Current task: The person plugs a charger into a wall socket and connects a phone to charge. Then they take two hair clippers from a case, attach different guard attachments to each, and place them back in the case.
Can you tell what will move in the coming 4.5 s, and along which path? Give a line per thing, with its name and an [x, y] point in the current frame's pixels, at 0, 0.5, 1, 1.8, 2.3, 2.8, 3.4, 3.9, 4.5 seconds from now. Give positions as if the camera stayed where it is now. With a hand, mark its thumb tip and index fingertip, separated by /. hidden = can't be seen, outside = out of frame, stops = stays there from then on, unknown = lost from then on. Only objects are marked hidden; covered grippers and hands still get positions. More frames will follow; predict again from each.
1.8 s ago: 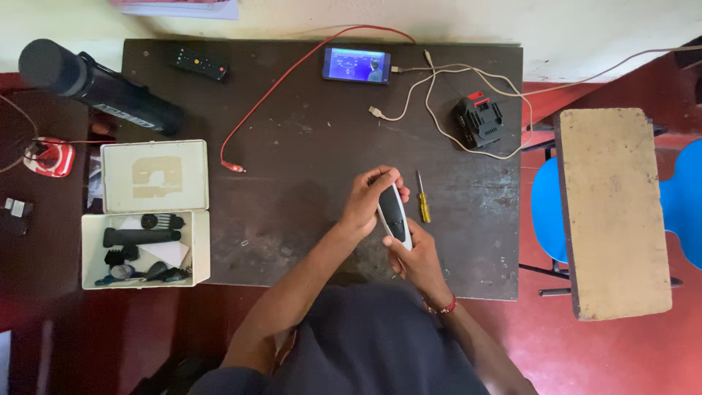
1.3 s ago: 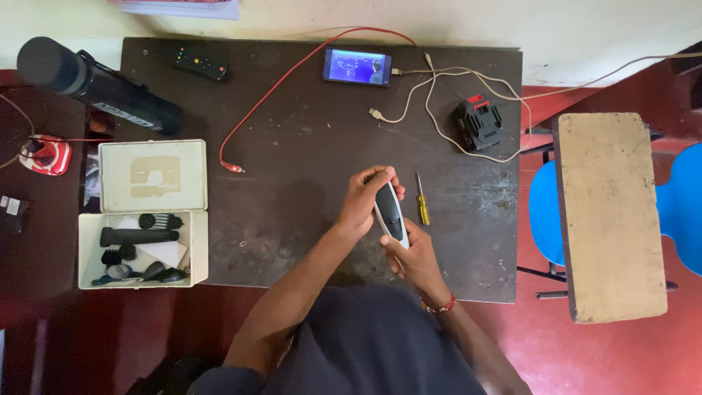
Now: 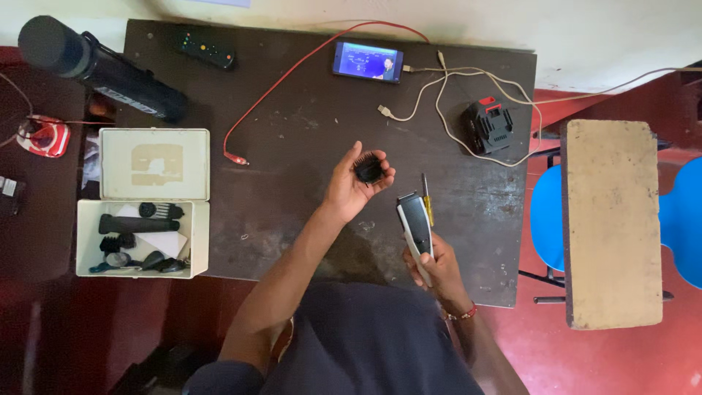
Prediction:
white and grey hair clipper: [416, 228] [414, 237] [442, 214] [480, 215] [479, 215] [467, 233] stops
short black clipper guard: [367, 168] [371, 175] [388, 188] [444, 196] [450, 196] [447, 205] stops
black trimmer body with blue stripe: [146, 225] [146, 225] [146, 225] [146, 225] [146, 225] [146, 225] [146, 225] [146, 225] [125, 218]
black and silver foil shaver head: [106, 224] [106, 224] [106, 224] [106, 224] [106, 224] [106, 224] [106, 224] [106, 224] [15, 220]
left hand: [355, 145]/[378, 156] [365, 165]/[377, 159] [389, 181]/[393, 178] [444, 199]/[443, 190] [450, 203]/[448, 187] [413, 203]/[410, 195] [320, 223]/[322, 224] [134, 220]/[141, 204] [125, 221]/[136, 206]
right hand: [425, 255]/[406, 240] [401, 264]/[412, 240] [431, 230]/[448, 222] [467, 227]/[488, 221] [466, 227]/[489, 221] [484, 240]/[506, 236] [328, 257]/[340, 232] [196, 276]/[205, 255] [184, 277]/[196, 261]

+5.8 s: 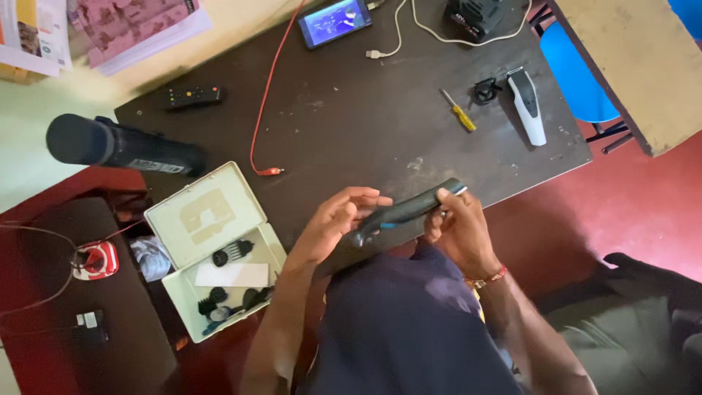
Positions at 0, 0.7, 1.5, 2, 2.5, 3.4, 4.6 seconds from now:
black trimmer body with blue stripe: [417, 205] [482, 163] [438, 177] [470, 176] [487, 173] [476, 168] [458, 165]
black and silver foil shaver head: [364, 233] [447, 119] [414, 130] [405, 135] [420, 139] [419, 142] [436, 115]
left hand: [350, 208]/[377, 194] [441, 130]/[445, 114] [395, 118]/[419, 121] [381, 127]/[407, 123] [405, 139]/[418, 126] [407, 144]/[418, 124] [432, 129]/[439, 110]
right hand: [444, 195]/[442, 208] [493, 174]/[472, 201] [427, 192]/[436, 187] [467, 188]/[460, 169] [484, 185]/[476, 167] [479, 175]/[453, 168] [460, 172]/[443, 168]

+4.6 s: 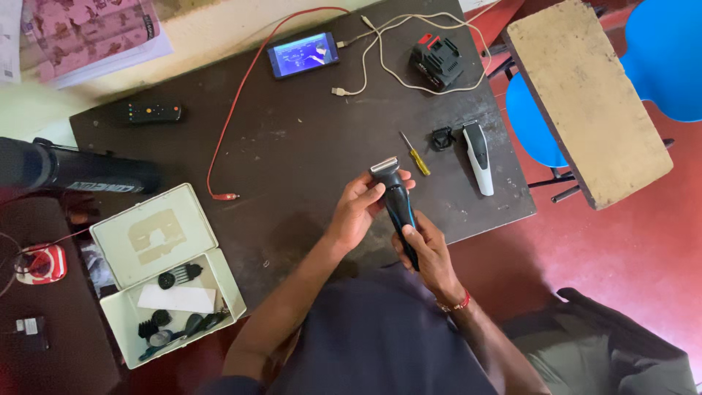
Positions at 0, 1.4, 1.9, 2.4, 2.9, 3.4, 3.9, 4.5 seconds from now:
black trimmer body with blue stripe: [403, 223] [393, 224] [409, 225] [410, 229] [368, 237] [242, 289] [160, 324] [161, 299]
black and silver foil shaver head: [386, 172] [381, 185] [394, 170] [399, 174] [343, 197] [192, 279] [106, 315] [108, 284]
left hand: [381, 185]/[394, 163] [399, 205]/[406, 192] [391, 198]/[398, 173] [390, 196]/[397, 181] [385, 209]/[379, 187] [263, 263]/[259, 242] [190, 294]/[188, 265] [115, 290]/[112, 283]
right hand: [408, 225]/[395, 217] [396, 236]/[396, 243] [427, 203]/[390, 224] [422, 216]/[394, 226] [399, 225]/[378, 227] [288, 274]/[288, 267] [227, 292]/[233, 292] [225, 271]/[228, 279]

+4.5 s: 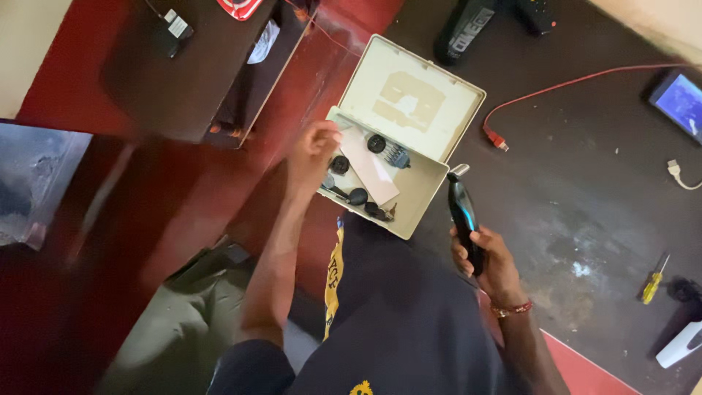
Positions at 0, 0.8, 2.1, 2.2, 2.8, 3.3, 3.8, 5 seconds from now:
black trimmer body with blue stripe: [465, 225] [460, 233] [360, 166] [354, 163] [372, 182] stops
black and silver foil shaver head: [456, 176] [451, 183] [332, 151] [328, 146] [340, 159] stops
small round black attachment: [340, 165] [347, 178] [314, 176] [320, 177] [381, 196] [395, 215] stops
left hand: [337, 140]/[337, 130] [344, 185]/[346, 170] [318, 175]/[312, 165] [323, 177]/[319, 166] [381, 198]/[376, 186] [368, 189]/[369, 181] [321, 149]/[320, 143] [367, 135]/[366, 135]
right hand: [476, 233]/[453, 233] [476, 235]/[449, 241] [366, 189]/[372, 166] [360, 186]/[369, 161] [429, 242]/[433, 237] [431, 241]/[432, 236] [410, 237]/[408, 227] [445, 252]/[446, 247]

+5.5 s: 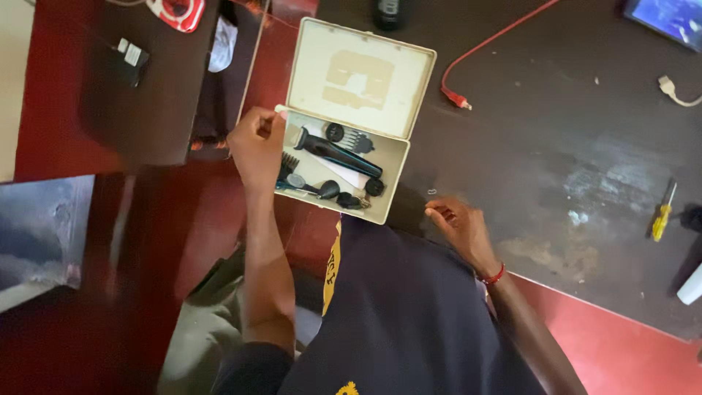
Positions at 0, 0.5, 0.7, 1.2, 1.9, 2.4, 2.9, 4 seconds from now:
black comb guard with pointed tab: [287, 165] [287, 165] [287, 165] hidden hidden [635, 254] outside [632, 265]
left hand: [280, 115]/[277, 118] [291, 126]/[286, 128] [295, 132]/[288, 131] [298, 166]/[285, 156] [330, 174]/[318, 148] [567, 227]/[582, 213] [674, 250]/[676, 245] [588, 248]/[590, 246]
right hand: [429, 212]/[431, 204] [417, 208]/[420, 201] [415, 209]/[417, 202] [416, 207]/[417, 200] [422, 224]/[425, 218] [513, 246]/[510, 235] [606, 258]/[594, 255] [627, 260]/[614, 258]

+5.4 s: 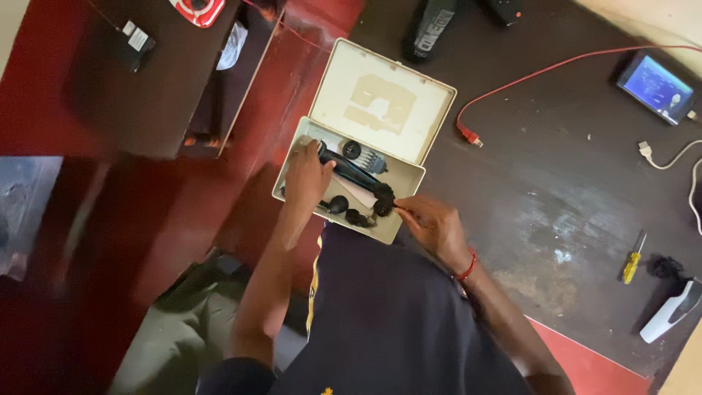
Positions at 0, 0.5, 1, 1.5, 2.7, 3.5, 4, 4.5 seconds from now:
black trimmer body with blue stripe: [356, 173] [361, 179] [368, 181] [375, 201] [383, 205] [405, 211] [455, 226] [492, 247]
black and silver foil shaver head: [322, 153] [323, 159] [325, 154] [344, 155] [370, 158] [340, 158] [347, 161] [347, 161]
black comb guard with pointed tab: [385, 197] [384, 208] [411, 211] [434, 211] [405, 220] hidden hidden [548, 256]
left hand: [333, 163]/[315, 138] [335, 165]/[333, 149] [336, 155]/[338, 151] [357, 152]/[363, 162] [363, 143]/[379, 156] [344, 150]/[339, 137] [462, 231]/[462, 201] [497, 245]/[502, 219]
right hand: [397, 210]/[398, 201] [400, 213]/[400, 205] [431, 208]/[424, 207] [428, 190]/[414, 200] [378, 228]/[387, 211] [396, 226]/[396, 204] [441, 233]/[457, 207] [546, 228]/[539, 226]

